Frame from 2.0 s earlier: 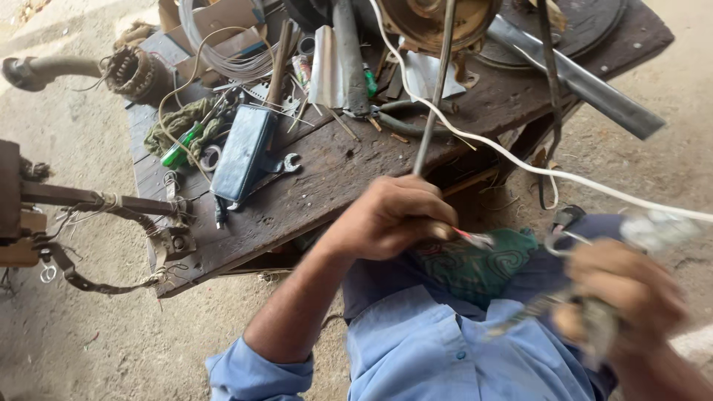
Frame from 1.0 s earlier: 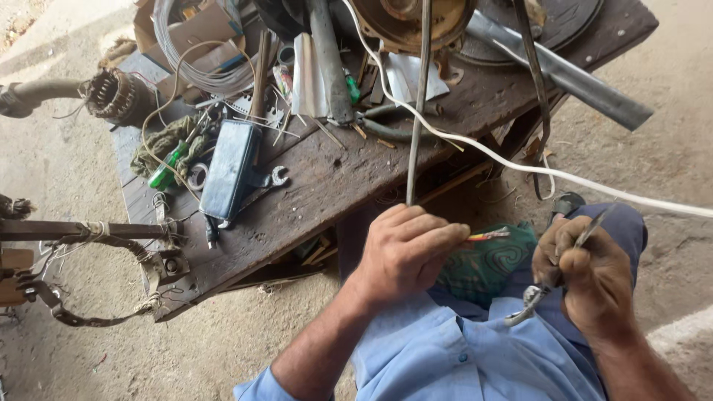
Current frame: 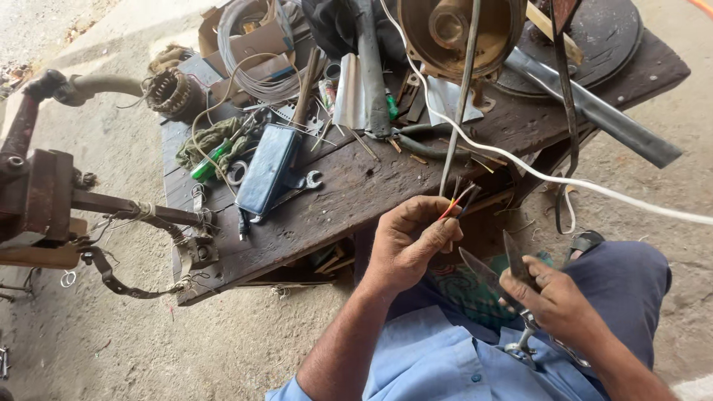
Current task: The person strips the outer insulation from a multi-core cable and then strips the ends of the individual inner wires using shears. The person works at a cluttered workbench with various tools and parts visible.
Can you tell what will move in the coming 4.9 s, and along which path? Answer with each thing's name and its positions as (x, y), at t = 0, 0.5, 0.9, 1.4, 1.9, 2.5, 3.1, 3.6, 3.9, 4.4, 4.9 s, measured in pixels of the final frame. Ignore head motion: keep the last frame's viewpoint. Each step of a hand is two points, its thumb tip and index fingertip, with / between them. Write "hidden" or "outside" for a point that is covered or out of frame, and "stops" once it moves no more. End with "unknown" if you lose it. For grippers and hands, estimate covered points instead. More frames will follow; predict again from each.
grey multi-core cable: (459, 120) (463, 110) (460, 95) (453, 88) (450, 85) (454, 87) (451, 86) (452, 94) (451, 88) stops
metal shears: (524, 303) (569, 246) (520, 219) (491, 200) (499, 198) (494, 194) (499, 180) (505, 176) (497, 180) (506, 178) (496, 190)
left hand: (448, 224)/(456, 208) (441, 224)/(461, 194) (422, 211)/(431, 177) (425, 214)/(430, 189) (417, 200)/(419, 185) (411, 202)/(415, 177) (410, 200)/(414, 180) (412, 204)/(410, 175) (410, 201)/(414, 176) (408, 203)/(408, 173) (407, 200)/(407, 167)
right hand: (507, 281)/(504, 280) (535, 225)/(538, 204) (492, 210)/(486, 183) (467, 194)/(451, 165) (471, 188)/(462, 159) (460, 186)/(450, 164) (461, 151)/(451, 141) (469, 159)/(466, 144) (462, 148)/(456, 135) (471, 154)/(467, 141) (462, 174)/(448, 156)

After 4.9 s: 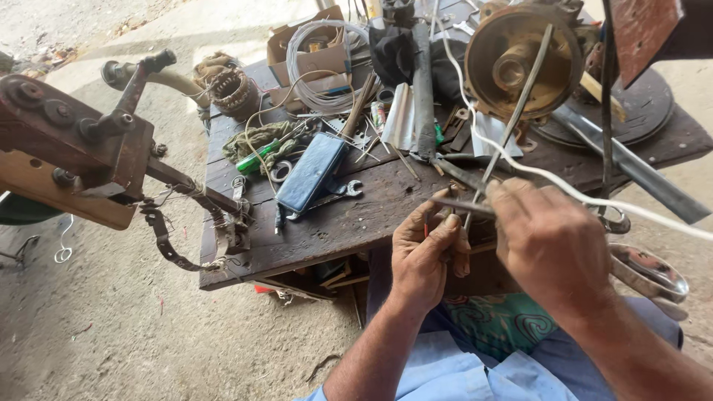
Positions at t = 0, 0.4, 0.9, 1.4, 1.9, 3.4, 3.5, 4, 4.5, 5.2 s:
grey multi-core cable: (510, 127) (504, 132) (495, 160) (495, 166) (498, 160) (510, 144) (502, 140) (511, 143) (504, 155) (510, 164)
metal shears: (540, 223) (567, 230) (552, 283) (529, 304) (528, 298) (616, 253) (623, 295) (612, 233) (557, 314) (587, 254)
left hand: (449, 221)/(452, 192) (467, 247)/(479, 232) (486, 270)/(491, 262) (497, 276)/(503, 267) (491, 270)/(499, 261) (485, 253)/(477, 255) (472, 245)/(467, 248) (495, 264)/(490, 268) (493, 262)/(496, 258) (499, 268)/(502, 266)
right hand: (508, 205)/(498, 186) (542, 210)/(551, 200) (515, 288)/(545, 290) (514, 290)/(514, 306) (509, 295)/(520, 297) (544, 285)/(596, 278) (555, 309)/(619, 286) (540, 230)/(564, 247) (533, 302)/(548, 308) (495, 282)/(551, 261)

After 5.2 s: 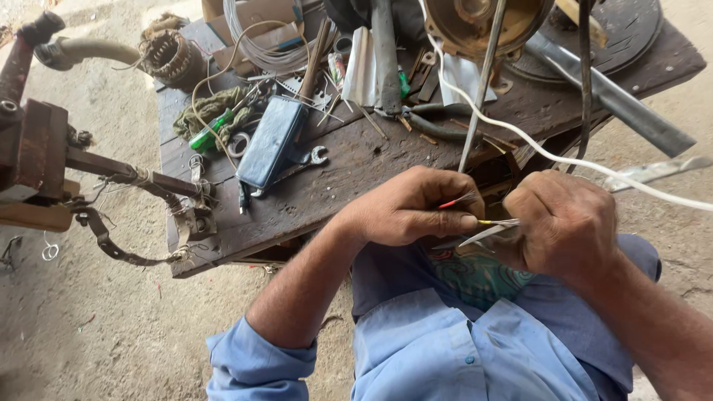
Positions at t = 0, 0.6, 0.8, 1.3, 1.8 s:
grey multi-core cable: (477, 109) (472, 96) (473, 105) (474, 77) (471, 103)
metal shears: (563, 200) (576, 218) (516, 270) (501, 300) (526, 258)
left hand: (470, 226)/(475, 223) (454, 204)/(452, 200) (459, 218)/(453, 202) (457, 204)/(465, 179) (472, 221)/(472, 213)
right hand: (468, 240)/(526, 212) (519, 227)/(550, 216) (501, 243)/(493, 250) (511, 265)/(467, 282) (508, 253)/(495, 219)

